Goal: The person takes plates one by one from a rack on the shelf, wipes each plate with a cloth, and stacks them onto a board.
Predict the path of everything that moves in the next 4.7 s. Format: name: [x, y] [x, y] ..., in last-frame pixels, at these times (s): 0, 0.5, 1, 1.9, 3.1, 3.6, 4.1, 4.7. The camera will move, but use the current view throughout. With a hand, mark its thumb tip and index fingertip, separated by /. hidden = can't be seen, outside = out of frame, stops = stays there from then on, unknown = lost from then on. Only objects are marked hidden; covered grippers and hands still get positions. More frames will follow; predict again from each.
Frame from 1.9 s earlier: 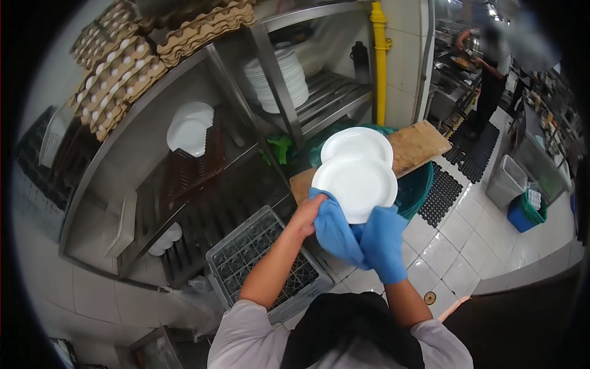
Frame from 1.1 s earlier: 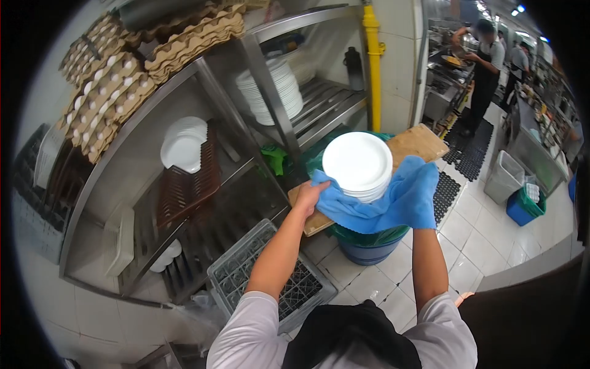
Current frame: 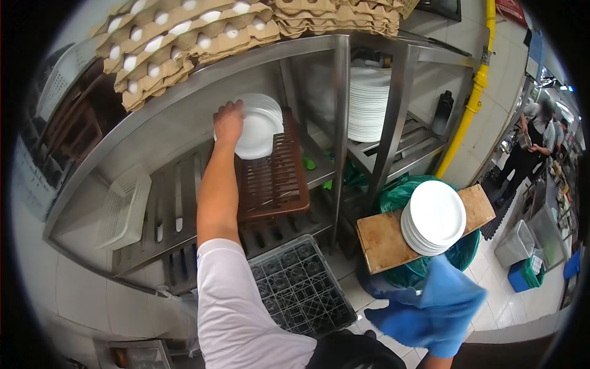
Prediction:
blue cloth: [433, 306] [417, 285] [467, 312] [465, 306] [427, 323] [426, 318] [456, 316] [440, 310]
white plate: [251, 132] [300, 198] [413, 267] [453, 267] [424, 269] [419, 265] [428, 293] [446, 254]
left hand: [241, 115]/[238, 106] [252, 180]/[240, 180] [353, 310]/[346, 292] [462, 314]/[475, 280] [409, 296]/[400, 282] [405, 291]/[400, 279] [412, 286]/[413, 272] [427, 278]/[427, 273]
right hand: [423, 282]/[431, 267] [398, 289]/[406, 277] [465, 294]/[465, 291] [455, 312]/[465, 294] [445, 298]/[447, 290] [441, 277]/[445, 269] [459, 279]/[459, 278] [462, 279]/[464, 279]

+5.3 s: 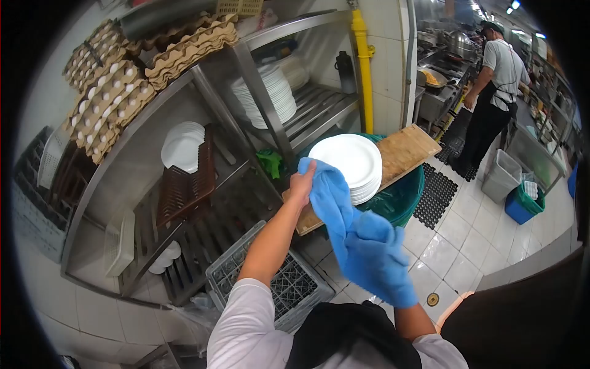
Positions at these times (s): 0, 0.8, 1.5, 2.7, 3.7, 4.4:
blue cloth: [357, 238] [287, 234] [278, 220] [337, 234] [364, 243] [390, 233]
white plate: [181, 151] [178, 154] [169, 153] [341, 237] [348, 257] [340, 228]
left hand: [315, 163]/[316, 171] [178, 145]/[171, 140] [150, 153]/[149, 149] [311, 214]/[314, 180] [341, 230]/[348, 194] [304, 222]/[303, 202]
right hand: [372, 247]/[377, 228] [278, 221]/[287, 200] [270, 192]/[282, 178] [344, 267]/[357, 251] [375, 250]/[367, 240] [377, 208]/[375, 199]

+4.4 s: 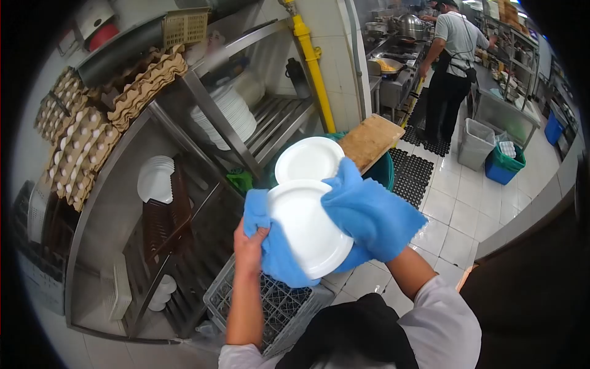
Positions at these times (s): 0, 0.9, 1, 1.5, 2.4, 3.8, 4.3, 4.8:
blue cloth: [360, 224] [339, 246] [339, 242] [342, 235] [231, 247] [359, 267] [359, 243] [329, 238]
white plate: [302, 229] [314, 191] [312, 187] [307, 165] [311, 162] stops
white plate: [155, 183] [155, 183] [155, 183] [155, 183] [155, 186] [313, 202] [319, 215] [332, 229]
left hand: [276, 231]/[272, 212] [296, 215]/[300, 213] [291, 203]/[294, 200] [286, 179]/[281, 177] [148, 175]/[140, 169] [251, 272]/[246, 259] [363, 245]/[359, 210] [318, 234]/[305, 190]
right hand: [337, 203]/[335, 195] [346, 207]/[349, 210] [341, 219]/[347, 217] [350, 222]/[350, 217] [222, 221]/[223, 214] [355, 231]/[361, 211] [341, 265]/[353, 224] [365, 254]/[362, 236]

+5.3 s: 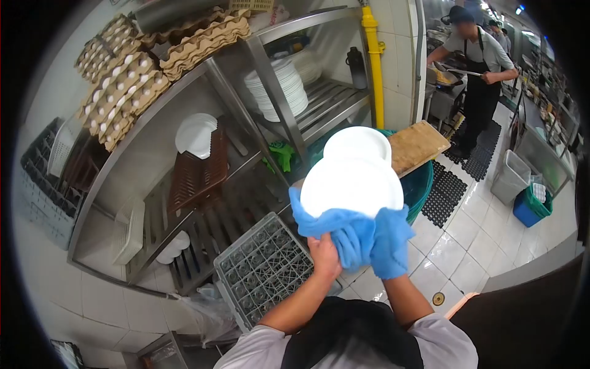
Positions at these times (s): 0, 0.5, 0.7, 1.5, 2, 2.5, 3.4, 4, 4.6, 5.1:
blue cloth: [360, 238] [350, 255] [369, 229] [359, 237] [368, 232] [278, 212] [307, 207] [384, 259] [366, 237] [370, 247]
white plate: [351, 196] [335, 207] [330, 221] [349, 162] [357, 150] stops
white plate: [195, 137] [195, 137] [195, 137] [195, 137] [195, 137] [194, 138] [196, 158] [348, 186] [366, 216] [356, 248]
left hand: [323, 215]/[315, 204] [306, 232]/[303, 218] [295, 214]/[296, 196] [328, 162]/[331, 160] [293, 198]/[299, 186] [190, 127]/[184, 119] [163, 152]/[160, 149] [269, 253]/[268, 247] [354, 229]/[358, 197] [358, 225]/[386, 206]
right hand: [380, 219]/[385, 210] [370, 224]/[371, 216] [358, 200]/[359, 186] [365, 225]/[365, 219] [380, 190]/[394, 158] [276, 199]/[278, 173] [297, 182]/[290, 163] [382, 227]/[394, 213] [373, 258]/[387, 227] [379, 248]/[384, 234]

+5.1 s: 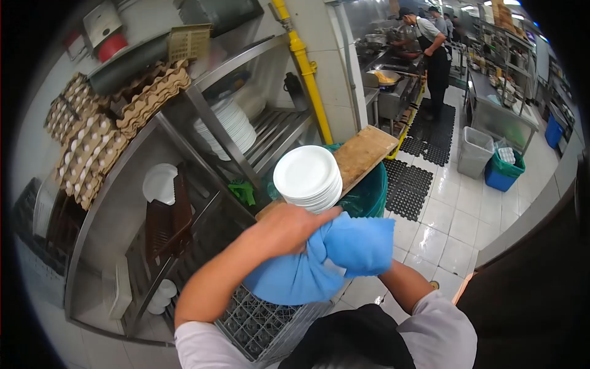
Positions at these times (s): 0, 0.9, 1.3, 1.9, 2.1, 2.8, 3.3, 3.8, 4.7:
blue cloth: [323, 256] [333, 257] [329, 268] [309, 265] [303, 266] [257, 255] [257, 217] [283, 246] [395, 271]
white plate: [309, 260] [288, 231] [287, 233] [293, 177] [301, 170] stops
white plate: [159, 185] [159, 185] [159, 185] [159, 185] [159, 185] [159, 185] [165, 185] [157, 180] [345, 265]
left hand: [305, 239]/[328, 216] [262, 242]/[265, 234] [281, 244]/[285, 235] [270, 181]/[276, 180] [272, 183]/[273, 182] [168, 207]/[168, 205] [154, 176]/[148, 168] [138, 178]/[137, 172] [297, 228]/[298, 231]
right hand: [332, 256]/[334, 241] [325, 232]/[324, 227] [314, 228]/[322, 226] [308, 286]/[304, 279] [295, 282]/[282, 270] [257, 232]/[255, 213] [245, 229]/[246, 204] [290, 229]/[291, 216] [368, 264]/[370, 263]

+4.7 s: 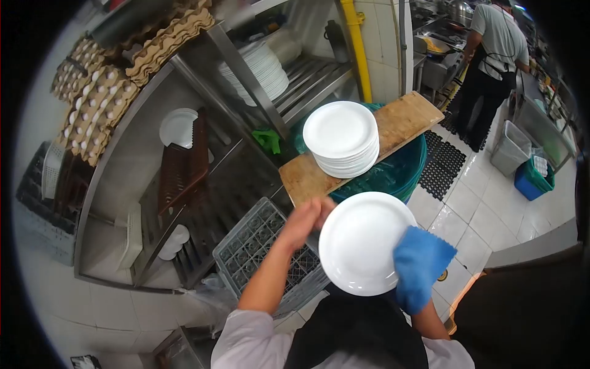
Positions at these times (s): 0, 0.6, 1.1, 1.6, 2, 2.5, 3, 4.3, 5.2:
blue cloth: [419, 266] [443, 279] [430, 277] [430, 281] [433, 275] [421, 249] [409, 252] [327, 250] [358, 224]
white plate: [339, 129] [333, 125] [299, 73] [358, 125] [355, 133] [305, 165] stops
white plate: [369, 244] [410, 248] [392, 251] [387, 256] [389, 249] [363, 204] [358, 195] [342, 235] [318, 210]
left hand: [325, 195]/[324, 198] [297, 120]/[298, 119] [256, 96]/[270, 91] [309, 125]/[308, 120] [307, 134]/[300, 137] [337, 267]/[338, 253] [311, 271]/[310, 263] [331, 221]/[330, 201] [283, 216]/[278, 202]
right hand: [394, 251]/[396, 250] [441, 254]/[442, 248] [423, 258]/[423, 249] [420, 267]/[422, 269] [425, 253]/[425, 249] [397, 207]/[394, 177] [407, 194]/[402, 176] [365, 223]/[370, 224] [349, 213]/[350, 206]

